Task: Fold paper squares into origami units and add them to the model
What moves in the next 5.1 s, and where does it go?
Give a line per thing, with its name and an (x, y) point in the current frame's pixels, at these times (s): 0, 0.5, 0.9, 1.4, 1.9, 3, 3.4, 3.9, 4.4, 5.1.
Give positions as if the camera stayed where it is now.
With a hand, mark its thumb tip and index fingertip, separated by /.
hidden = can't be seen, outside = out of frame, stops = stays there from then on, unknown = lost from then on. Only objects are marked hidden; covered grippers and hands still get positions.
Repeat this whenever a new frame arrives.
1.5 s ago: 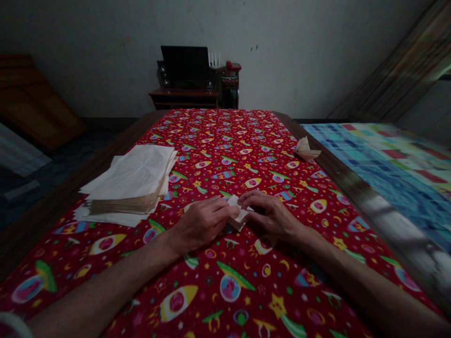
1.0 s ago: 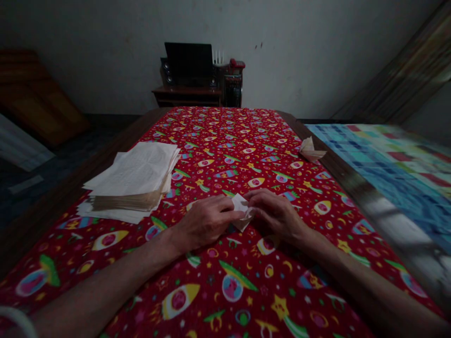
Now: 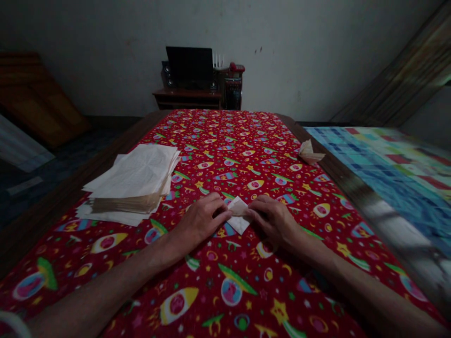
white folded paper: (238, 214) (238, 214) (237, 215) (241, 216) (237, 217) (239, 214) (238, 206) (243, 205) (236, 212) (236, 213)
left hand: (231, 212)/(226, 215) (228, 207)/(220, 212) (222, 203)/(228, 197) (235, 229)/(244, 210) (230, 230)/(242, 211) (228, 203)/(218, 214) (241, 192)/(236, 207) (238, 199)/(238, 190) (228, 206)/(230, 204) (216, 232)/(238, 233)
right hand: (249, 212)/(249, 220) (248, 206)/(251, 211) (247, 207)/(252, 211) (247, 206)/(252, 212) (248, 230)/(235, 216) (251, 225)/(252, 230) (239, 206)/(241, 204) (247, 195)/(248, 205) (249, 209)/(249, 213) (250, 209)/(250, 214)

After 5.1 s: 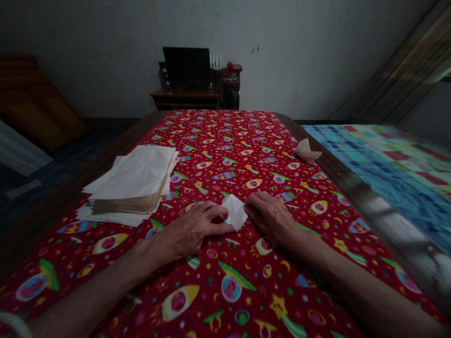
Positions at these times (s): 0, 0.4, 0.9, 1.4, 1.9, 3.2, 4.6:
white folded paper: (235, 212) (233, 212) (233, 209) (233, 205) (232, 203) (231, 200) (228, 202)
left hand: (215, 231)/(237, 232) (218, 222)/(232, 210) (227, 228)/(230, 215) (225, 208)/(223, 212) (224, 206)/(217, 209) (228, 229)/(239, 209) (212, 211)/(223, 202)
right hand: (249, 208)/(248, 212) (250, 227)/(238, 221) (250, 225)/(237, 218) (245, 207)/(249, 215) (244, 203)/(250, 209) (244, 224)/(228, 210) (240, 210)/(242, 211)

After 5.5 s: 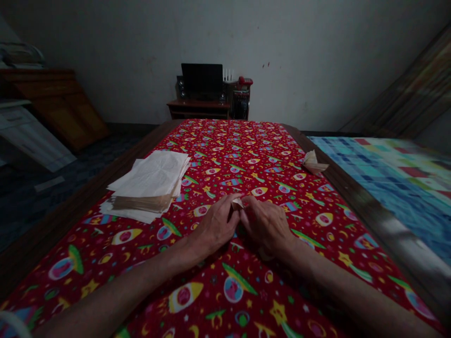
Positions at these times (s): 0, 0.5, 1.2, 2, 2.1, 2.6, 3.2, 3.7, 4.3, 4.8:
white folded paper: (237, 204) (238, 207) (238, 209) (239, 212) (240, 211) (242, 213) stops
left hand: (236, 210)/(243, 196) (236, 210)/(246, 199) (231, 209)/(239, 202) (230, 211)/(235, 213) (231, 211)/(236, 213) (234, 214)/(238, 214) (230, 223)/(239, 218) (228, 231)/(244, 224) (227, 224)/(244, 214) (225, 233)/(246, 227)
right hand: (245, 209)/(245, 209) (244, 212)/(241, 210) (246, 211)/(242, 209) (244, 210)/(243, 207) (245, 211)/(244, 208) (252, 218)/(244, 211) (260, 232)/(243, 217) (258, 235)/(243, 224) (256, 227)/(244, 217) (257, 233)/(245, 226)

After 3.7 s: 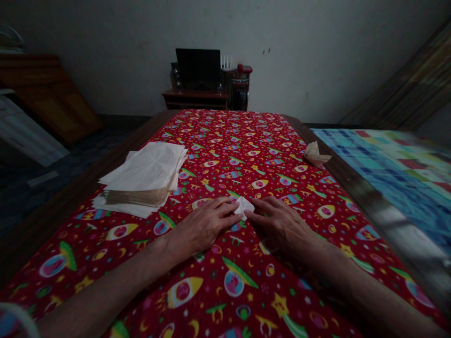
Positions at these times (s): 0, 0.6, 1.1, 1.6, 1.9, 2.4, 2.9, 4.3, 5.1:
left hand: (228, 224)/(244, 218) (227, 218)/(245, 207) (225, 226)/(246, 220) (236, 205)/(236, 202) (240, 204)/(238, 205) (249, 200)/(246, 206) (248, 202)/(245, 208) (227, 191)/(223, 192) (240, 198)/(231, 198)
right hand: (259, 228)/(244, 217) (257, 220)/(244, 210) (258, 226)/(246, 219) (248, 211)/(250, 205) (246, 210)/(248, 204) (249, 200)/(247, 210) (249, 202)/(251, 213) (264, 191)/(267, 198) (262, 196)/(264, 202)

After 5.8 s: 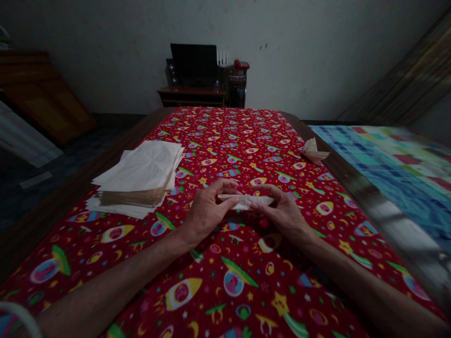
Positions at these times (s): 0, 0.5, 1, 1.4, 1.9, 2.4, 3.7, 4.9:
white folded paper: (244, 202) (244, 204) (243, 213) (242, 213) (239, 209) (239, 211) (239, 208) (234, 207)
left hand: (240, 198)/(238, 188) (242, 207)/(240, 192) (242, 212)/(247, 199) (242, 210)/(244, 200) (244, 216)/(240, 205) (237, 214)/(236, 217) (246, 211)/(249, 214) (238, 206)/(239, 211)
right hand: (250, 204)/(252, 192) (248, 211)/(254, 192) (251, 222)/(253, 228) (249, 223)/(245, 223) (250, 221)/(248, 221) (254, 213)/(252, 215) (249, 222)/(247, 219) (253, 215)/(247, 208)

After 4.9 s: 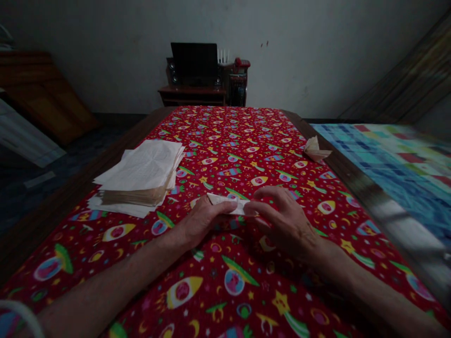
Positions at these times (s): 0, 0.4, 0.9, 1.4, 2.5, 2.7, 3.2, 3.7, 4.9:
white folded paper: (235, 207) (238, 207) (245, 210) (244, 212) (244, 217) (244, 217) (247, 216) (243, 222) (239, 225)
left hand: (239, 205)/(240, 211) (233, 194)/(232, 179) (237, 213)/(245, 205) (235, 214)/(242, 204) (239, 214)/(245, 208) (238, 213)/(243, 209) (238, 217)/(247, 209) (237, 216)/(241, 217) (229, 235)/(237, 219)
right hand: (254, 214)/(248, 207) (260, 212)/(254, 213) (253, 214)/(251, 218) (254, 211)/(253, 215) (254, 212)/(248, 215) (255, 212)/(248, 214) (257, 204)/(256, 219) (256, 218)/(251, 219) (255, 238)/(245, 222)

